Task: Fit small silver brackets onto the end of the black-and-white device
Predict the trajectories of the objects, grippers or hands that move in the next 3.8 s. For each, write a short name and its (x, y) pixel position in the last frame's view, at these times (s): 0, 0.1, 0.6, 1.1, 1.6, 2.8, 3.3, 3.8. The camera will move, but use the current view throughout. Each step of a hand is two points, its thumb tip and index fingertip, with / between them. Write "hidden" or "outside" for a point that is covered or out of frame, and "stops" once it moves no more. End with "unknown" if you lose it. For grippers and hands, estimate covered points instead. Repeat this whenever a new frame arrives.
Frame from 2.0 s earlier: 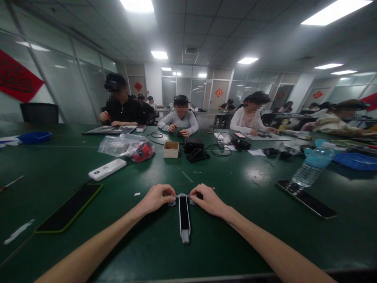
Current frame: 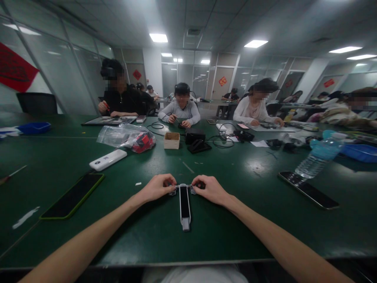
left hand: (177, 187)/(176, 186) (177, 187)/(176, 186) (176, 187)/(176, 186) (177, 187)/(176, 186) (177, 188)/(176, 186) (177, 188)/(177, 186) (174, 185)/(176, 183) (174, 177)/(174, 175)
right hand: (194, 188)/(193, 186) (194, 188)/(193, 186) (193, 187)/(191, 186) (193, 184)/(191, 185) (194, 186)/(192, 185) (195, 188)/(193, 187) (219, 179)/(214, 178) (202, 178)/(203, 177)

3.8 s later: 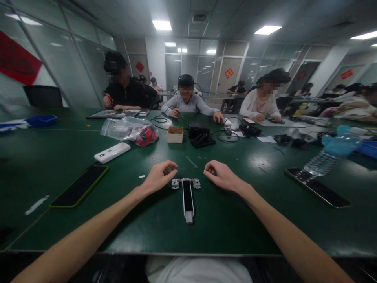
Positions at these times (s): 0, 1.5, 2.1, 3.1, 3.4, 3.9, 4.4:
left hand: (177, 171)/(177, 169) (177, 182)/(177, 182) stops
right hand: (205, 172)/(206, 172) (195, 182)/(195, 181) stops

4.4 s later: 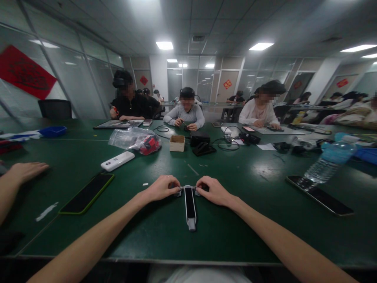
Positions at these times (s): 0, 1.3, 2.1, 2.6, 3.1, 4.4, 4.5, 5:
black-and-white device with silver brackets: (190, 206) (190, 206) (190, 206) (190, 206) (190, 206) (190, 206) (189, 206) (202, 192)
left hand: (180, 189)/(179, 189) (180, 189)/(179, 189) (179, 190)/(179, 189) (179, 189)/(178, 189) (179, 188)/(179, 188) (177, 181)/(177, 183) (176, 180)/(176, 182) (174, 179)/(175, 181)

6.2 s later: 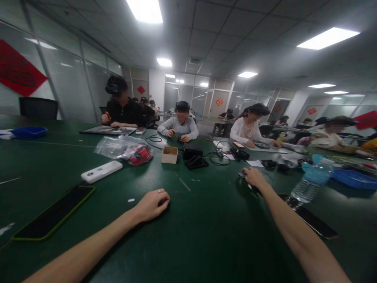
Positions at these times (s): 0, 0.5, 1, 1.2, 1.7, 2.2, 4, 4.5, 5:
right hand: (247, 175)/(242, 172) (248, 177)/(242, 171) (247, 178)/(240, 173) (248, 178)/(241, 170) (248, 177)/(241, 169) (243, 174)/(240, 175) (257, 176)/(252, 175) unknown

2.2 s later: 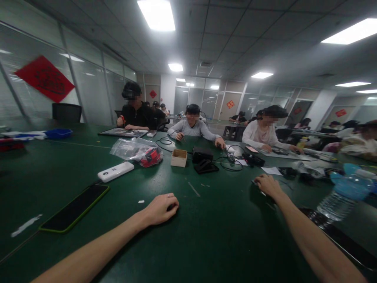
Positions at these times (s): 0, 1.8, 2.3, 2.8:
black-and-white device with silver brackets: (264, 191) (271, 190) stops
right hand: (258, 181)/(254, 181) (274, 184)/(268, 183) unknown

